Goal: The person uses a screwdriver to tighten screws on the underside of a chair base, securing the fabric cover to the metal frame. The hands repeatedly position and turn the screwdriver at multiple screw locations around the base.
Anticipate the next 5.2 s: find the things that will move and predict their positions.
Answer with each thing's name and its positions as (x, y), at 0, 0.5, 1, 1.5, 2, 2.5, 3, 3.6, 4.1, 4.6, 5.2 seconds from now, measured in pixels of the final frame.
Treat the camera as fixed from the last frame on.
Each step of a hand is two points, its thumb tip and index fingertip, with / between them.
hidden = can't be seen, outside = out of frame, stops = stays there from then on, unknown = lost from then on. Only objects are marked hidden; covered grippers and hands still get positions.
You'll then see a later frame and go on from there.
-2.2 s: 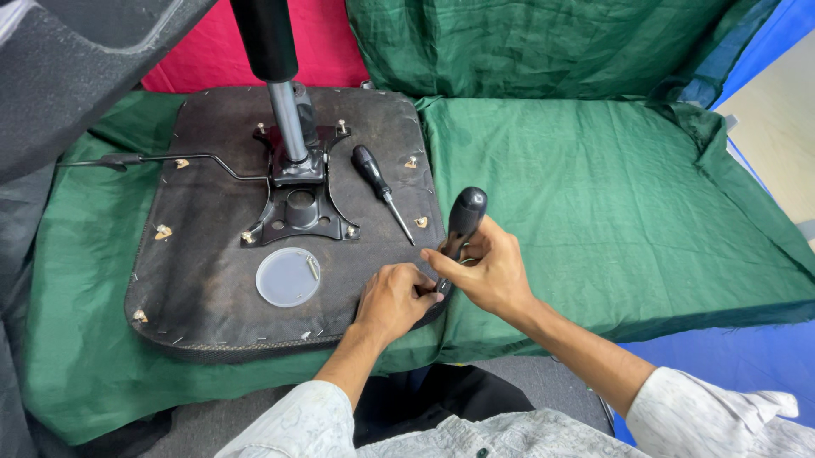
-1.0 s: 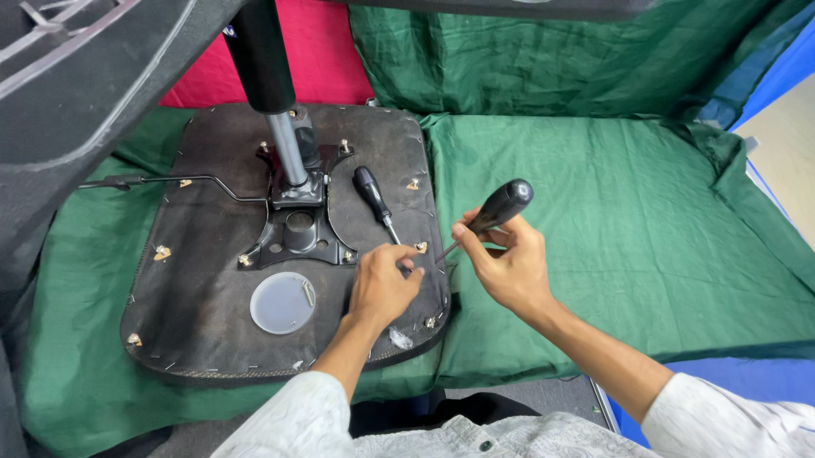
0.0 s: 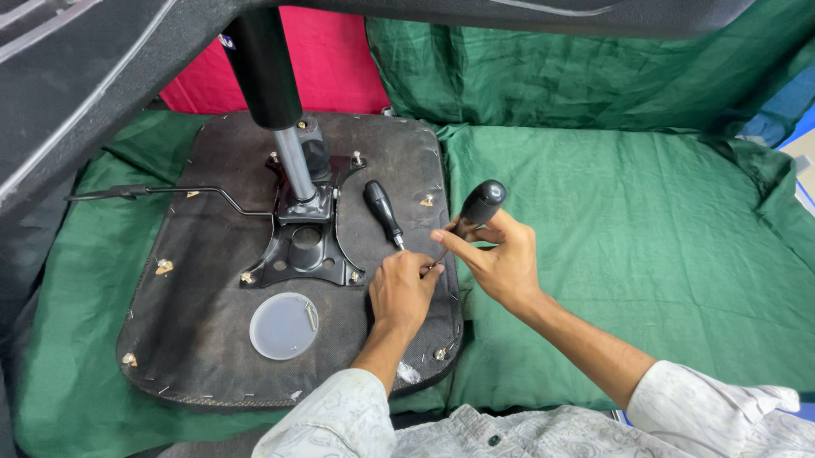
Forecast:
large black-handled screwdriver: (469, 219) (459, 206) (446, 207) (457, 201) (452, 206) (458, 217) (455, 205) (445, 218) (456, 208) (455, 198) (448, 208)
right hand: (438, 237)/(455, 224) (443, 235)/(441, 216) (431, 238)/(430, 205) (448, 236)/(438, 213) (433, 237)/(456, 228) (427, 245)/(447, 225) (440, 236)/(436, 221) (416, 245)/(427, 206) (425, 232)/(434, 218) (440, 230)/(435, 216) (437, 242)/(428, 223)

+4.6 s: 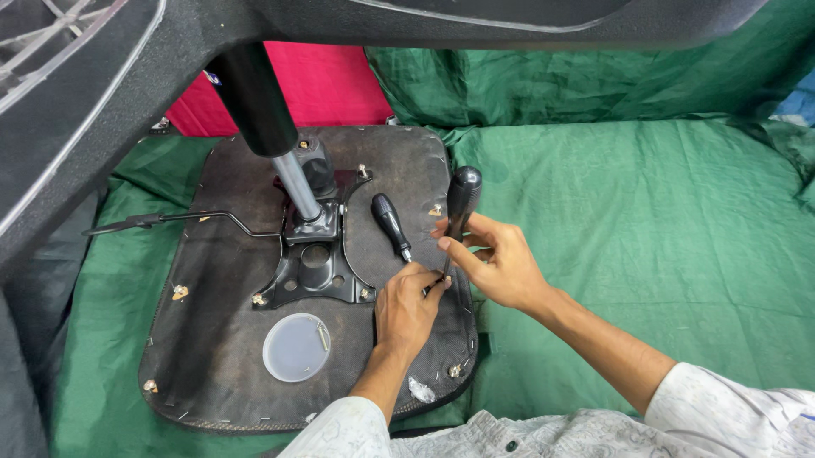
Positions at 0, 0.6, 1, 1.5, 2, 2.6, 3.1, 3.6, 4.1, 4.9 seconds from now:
large black-handled screwdriver: (460, 210) (453, 222) (452, 229) (467, 212) (459, 214) (452, 219) (441, 227) (456, 219) (464, 222) (446, 211)
right hand: (447, 244)/(441, 229) (443, 256)/(434, 237) (441, 260)/(438, 245) (444, 244)/(448, 230) (441, 248)/(438, 218) (439, 256)/(440, 239) (426, 262)/(442, 253) (428, 250)/(439, 222) (443, 253)/(442, 243) (440, 250)/(436, 232)

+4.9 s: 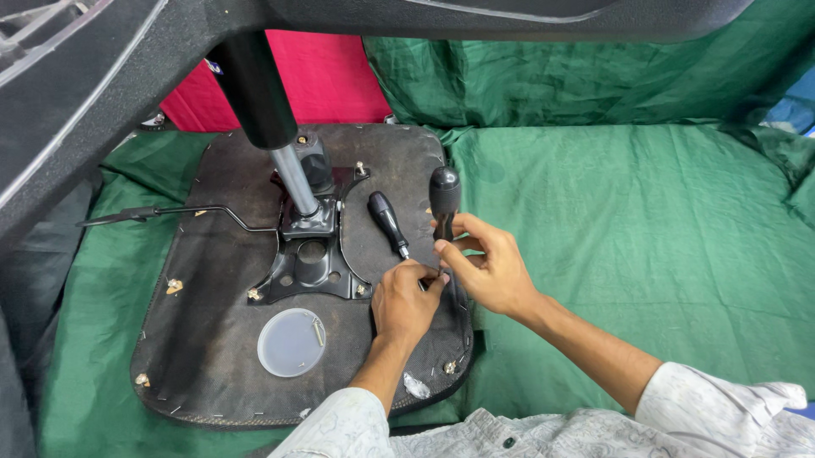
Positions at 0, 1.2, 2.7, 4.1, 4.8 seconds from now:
large black-handled screwdriver: (444, 209) (459, 211) (469, 209) (456, 221) (459, 221)
right hand: (438, 247)/(434, 229) (450, 247)/(446, 227) (450, 243)/(453, 224) (438, 253)/(432, 227) (434, 252)/(442, 229)

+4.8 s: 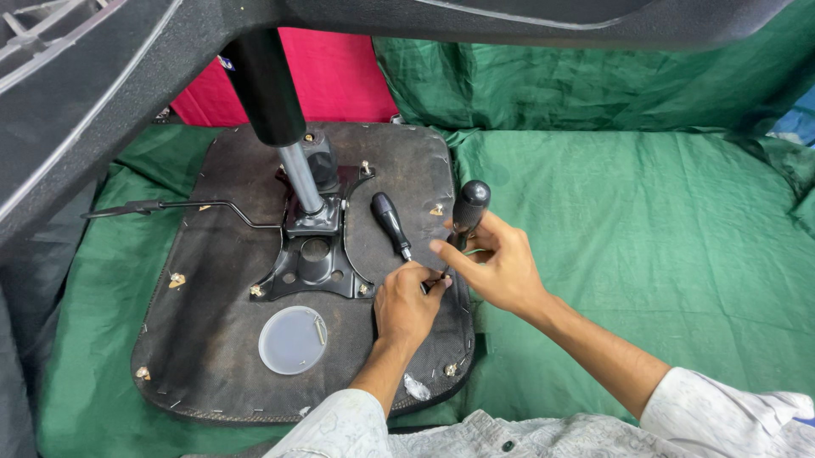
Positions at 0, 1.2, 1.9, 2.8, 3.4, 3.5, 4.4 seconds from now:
large black-handled screwdriver: (466, 219) (468, 208) (478, 210) (461, 225) (454, 217) stops
right hand: (440, 250)/(449, 227) (454, 242)/(453, 227) (459, 241)/(461, 218) (437, 258)/(451, 233) (444, 249)/(437, 230) stops

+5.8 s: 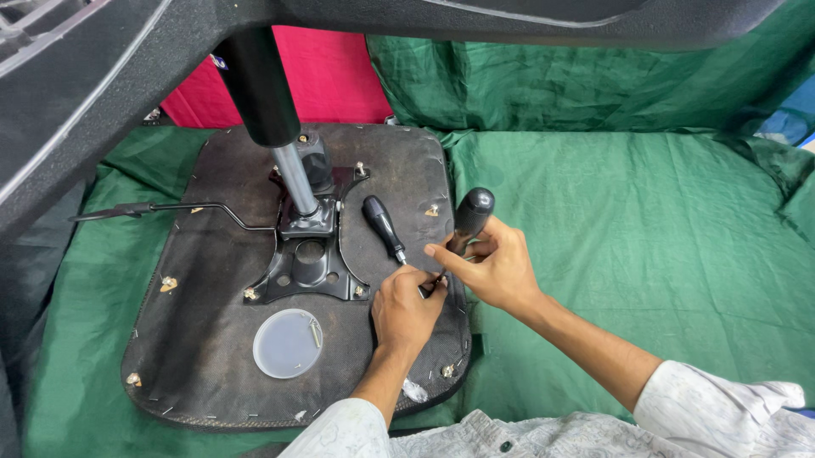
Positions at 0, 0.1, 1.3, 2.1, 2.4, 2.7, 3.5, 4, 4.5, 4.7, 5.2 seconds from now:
right hand: (433, 251)/(450, 242) (433, 253)/(453, 241) (428, 256)/(441, 237) (453, 247)/(444, 214) (445, 255)/(441, 234) (436, 259)/(450, 246) (437, 255)/(451, 246) (437, 255)/(449, 241) (448, 253)/(452, 233) (453, 253)/(444, 227) (427, 257)/(457, 248)

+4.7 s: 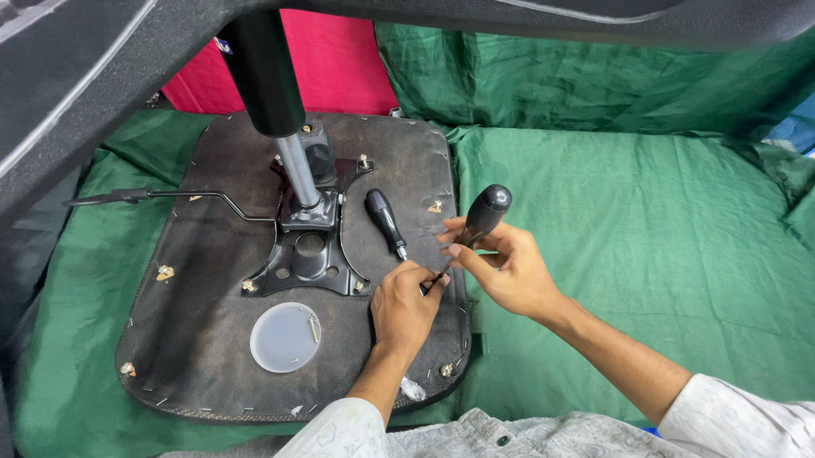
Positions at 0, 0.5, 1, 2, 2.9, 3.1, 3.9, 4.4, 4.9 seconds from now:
large black-handled screwdriver: (478, 223) (465, 227) (518, 229) (498, 299) (476, 348) (475, 348) (476, 342) (500, 321) (475, 337)
left hand: (446, 278)/(436, 279) (445, 279)/(436, 281) (424, 297)/(426, 281) (447, 378)/(444, 363) stops
right hand: (455, 251)/(446, 225) (428, 255)/(458, 247) (493, 243)/(489, 237) (472, 313)/(465, 309) (445, 367)/(450, 357) (442, 367)/(450, 358) (439, 364)/(450, 356) (472, 346)/(475, 327) (451, 367)/(457, 347)

